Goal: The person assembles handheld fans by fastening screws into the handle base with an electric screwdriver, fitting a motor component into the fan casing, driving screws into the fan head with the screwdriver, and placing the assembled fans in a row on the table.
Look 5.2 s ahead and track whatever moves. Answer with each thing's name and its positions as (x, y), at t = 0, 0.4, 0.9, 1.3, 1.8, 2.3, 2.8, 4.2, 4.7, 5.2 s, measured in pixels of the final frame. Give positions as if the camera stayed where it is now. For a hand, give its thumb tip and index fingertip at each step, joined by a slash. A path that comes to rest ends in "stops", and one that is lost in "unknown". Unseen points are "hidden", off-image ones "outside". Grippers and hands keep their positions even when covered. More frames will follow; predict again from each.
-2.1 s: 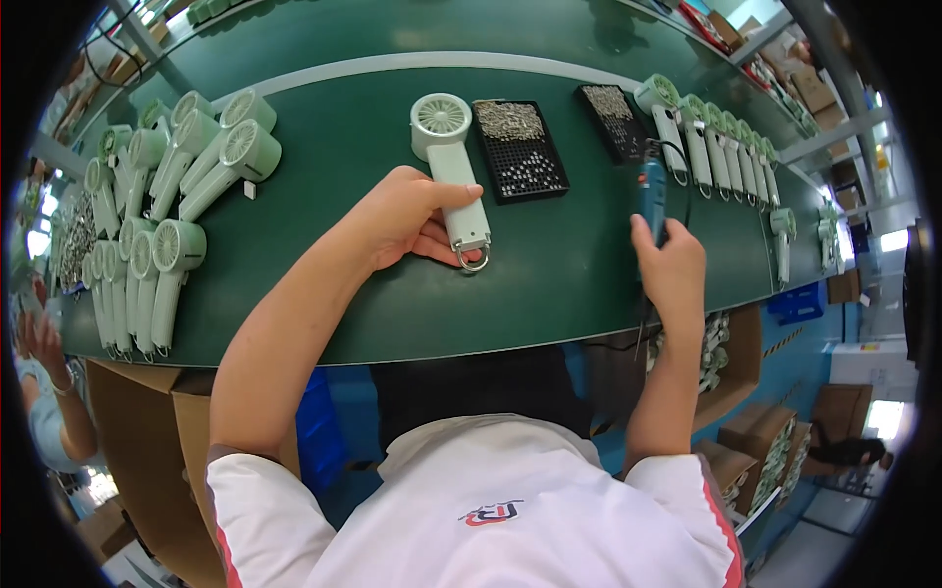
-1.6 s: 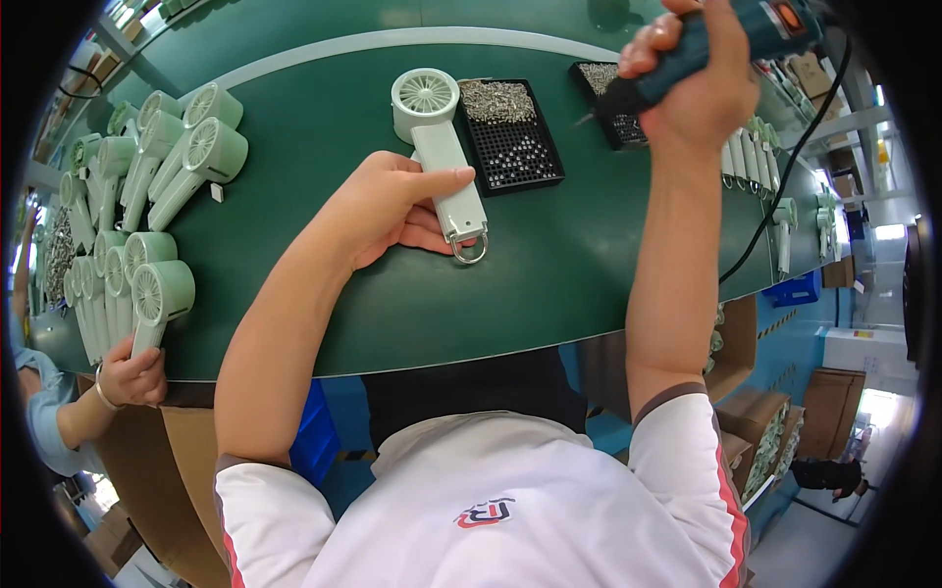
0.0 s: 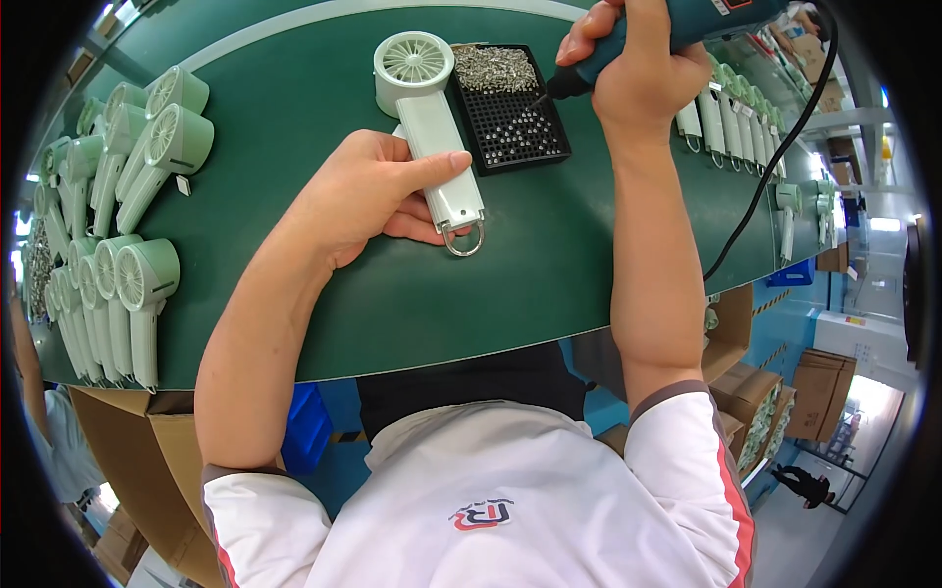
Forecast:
teal corded electric screwdriver: (670, 22) (678, 35) (704, 50) (706, 142) (681, 123) (660, 108) (656, 83) (511, 137) (536, 196) (551, 236)
mint green handheld fan: (433, 135) (434, 135) (434, 135) (436, 138) (439, 136) (439, 136) (438, 132) (440, 260) (452, 253) (466, 258)
left hand: (471, 154)/(454, 180) (471, 153)/(455, 181) (470, 155)/(455, 180) (474, 157)/(461, 181) (473, 156)/(462, 181) (471, 158)/(460, 183) (470, 157)/(463, 180) (394, 235)/(375, 111) (411, 209)/(446, 111) (420, 201)/(457, 114)
right hand: outside outside outside (806, 111)/(677, 12) (754, 75)/(597, 14) (650, 39)/(563, 82) (592, 48)/(531, 56) (448, 165)/(478, 137) (414, 171)/(465, 125) (424, 205)/(461, 144)

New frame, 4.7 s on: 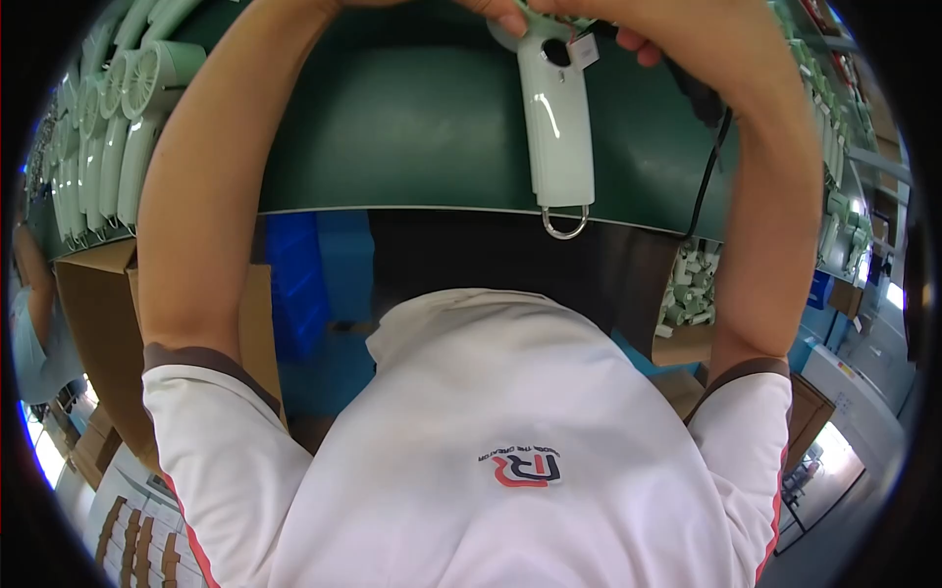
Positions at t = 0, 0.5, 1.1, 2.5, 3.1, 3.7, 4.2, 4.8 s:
teal corded electric screwdriver: (670, 51) (690, 86) outside (809, 17) (799, 6) outside hidden hidden
mint green handheld fan: (553, 88) (566, 99) (552, 90) (571, 102) (569, 102) (571, 99) stops
left hand: (522, 27)/outside (528, 28)/outside (511, 49)/outside (541, 63)/(599, 5) (537, 63)/(599, 4) (544, 67)/(601, 6) (547, 60)/(608, 5) (547, 64)/(599, 1)
right hand: outside (550, 16)/outside (542, 3)/outside unknown

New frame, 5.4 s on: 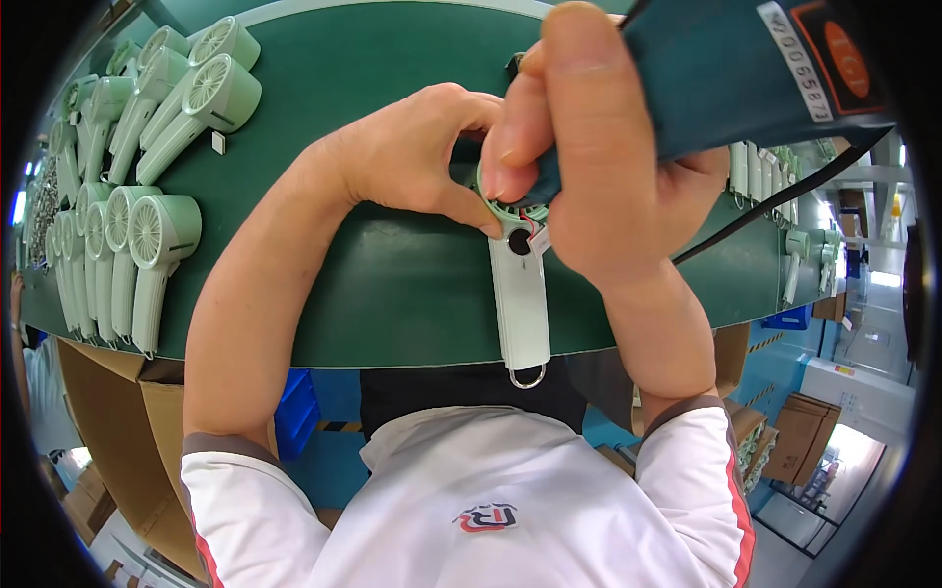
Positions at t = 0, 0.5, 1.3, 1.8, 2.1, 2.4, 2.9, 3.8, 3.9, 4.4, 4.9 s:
teal corded electric screwdriver: (677, 97) (633, 62) (733, 84) (725, 76) (723, 77) (723, 75) (751, 107) (655, 49) (654, 51) (753, 97) (729, 82)
left hand: (485, 231)/(516, 163) (488, 223)/(507, 162) (488, 241)/(537, 164) (487, 240)/(535, 163) (491, 238)/(539, 163) (492, 238)/(536, 162) (492, 236)/(536, 159) (489, 235)/(501, 174) (491, 237)/(503, 174) (490, 239)/(536, 166) (488, 239)/(535, 165)
right hand: (563, 63)/(564, 80) (522, 43)/(507, 68) (717, 27)/(686, 33) (696, 25)/(668, 38) (693, 25)/(667, 37) (710, 25)/(678, 30) (763, 20)/(692, 6) (555, 6)/(548, 33) (553, 9)/(544, 32) (745, 49)/(708, 37) (715, 31)/(685, 37)

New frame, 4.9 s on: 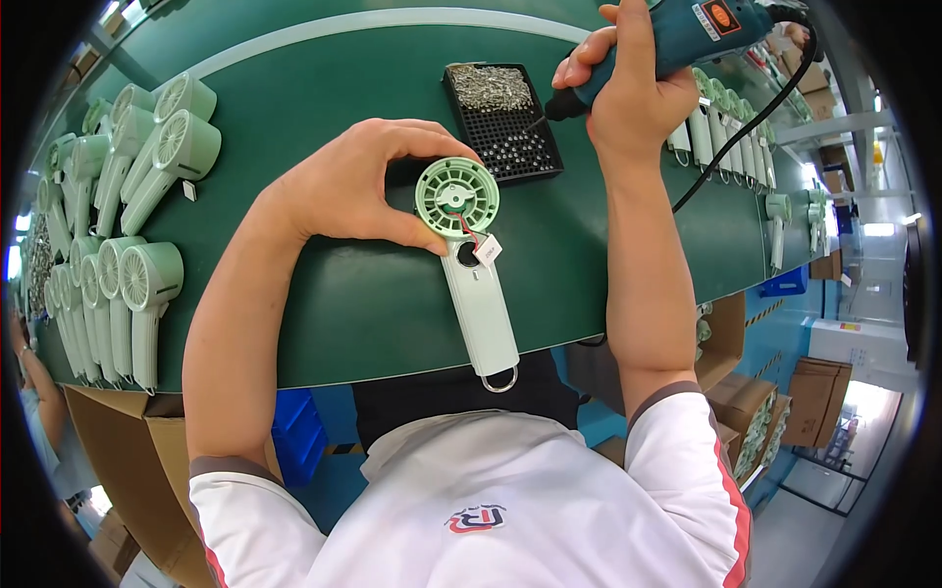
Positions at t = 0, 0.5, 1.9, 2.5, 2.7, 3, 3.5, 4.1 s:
teal corded electric screwdriver: (658, 49) (645, 45) (681, 107) (598, 83) (640, 99) (825, 198) (581, 302) (662, 292)
mint green handheld fan: (473, 273) hidden (478, 272) (462, 271) (473, 271) (479, 261) (493, 242) (586, 231)
right hand: outside/(604, 13) (607, 4)/(584, 26) (635, 43)/(548, 49) (483, 86)/(487, 92) (538, 73)/(514, 76) (748, 152)/(720, 98) (521, 339)/(556, 289) (612, 310)/(623, 283)

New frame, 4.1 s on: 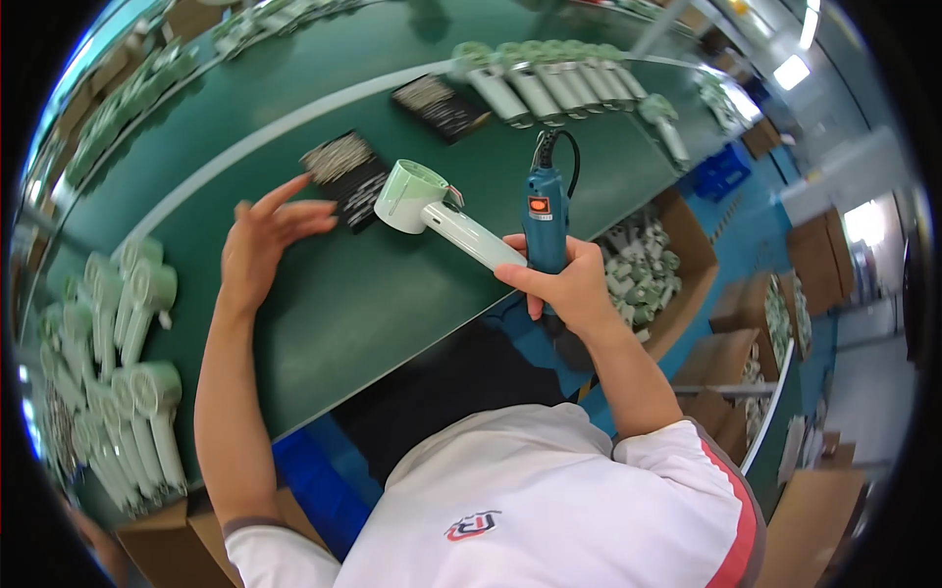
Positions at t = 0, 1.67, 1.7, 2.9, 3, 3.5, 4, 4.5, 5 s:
teal corded electric screwdriver: (546, 235) (721, 226) (723, 225) (440, 49) (441, 54) (434, 63) (427, 66) (405, 67) (417, 64)
mint green handheld fan: (449, 223) (656, 132) stops
mint green handheld fan: (160, 422) (159, 420) (159, 418) (298, 257) (298, 259) (308, 228) stops
left hand: (238, 199)/(308, 179) (169, 431)/(146, 420) (169, 431)/(145, 419) (329, 268)/(301, 298) (333, 269)/(308, 298) (332, 232)/(332, 254) (337, 247)/(335, 257) (331, 235)/(338, 255) (339, 241)/(342, 253)
right hand: (505, 272)/(512, 248) (736, 202)/(717, 196) (735, 200)/(714, 192) (399, 24)/(387, 36) (399, 32)/(387, 45) (390, 43)/(386, 63) (386, 42)/(383, 60) (362, 55)/(370, 93) (375, 46)/(376, 66)

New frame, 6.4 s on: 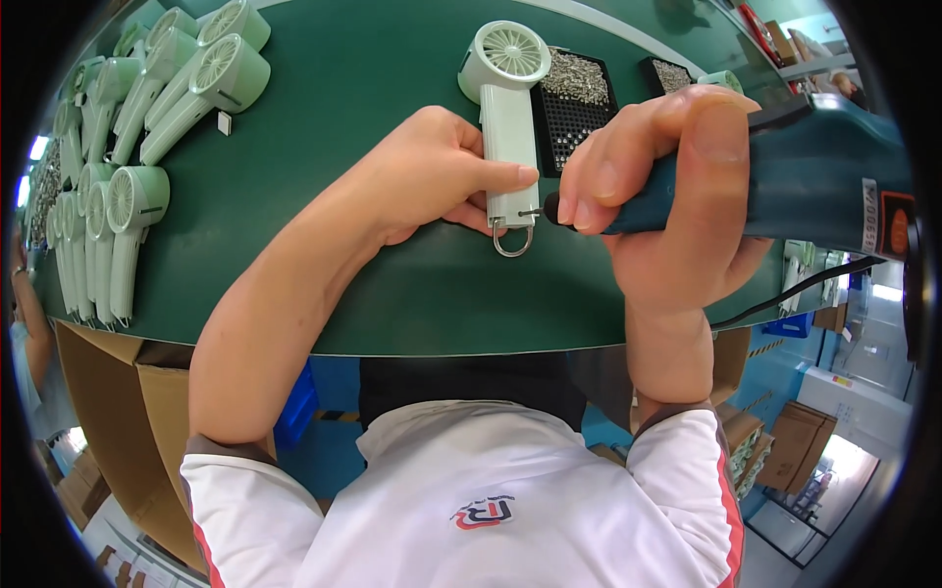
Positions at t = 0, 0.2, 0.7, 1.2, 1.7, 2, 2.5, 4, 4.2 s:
teal corded electric screwdriver: (743, 188) (724, 180) (758, 154) (630, 100) (583, 127) (564, 140) (594, 228) (628, 232) (636, 248)
mint green handheld fan: (508, 129) (510, 128) (505, 129) (510, 199) (444, 220) (478, 243) (502, 261) (503, 268) (508, 257)
left hand: (531, 173)/(504, 182) (534, 173)/(509, 182) (534, 176)/(516, 181) (537, 275)/(496, 266) (443, 295)/(407, 283) (491, 316)/(451, 298) (461, 202)/(473, 101) (488, 234)/(561, 95) (470, 215)/(545, 105)
right hand: (728, 115)/(646, 95) (714, 89)/(644, 104) (739, 73)/(685, 37) (559, 115)/(579, 97) (516, 164)/(543, 124) (491, 187)/(541, 149) (502, 208)/(559, 194) (552, 177)/(579, 164) (573, 176)/(599, 180)

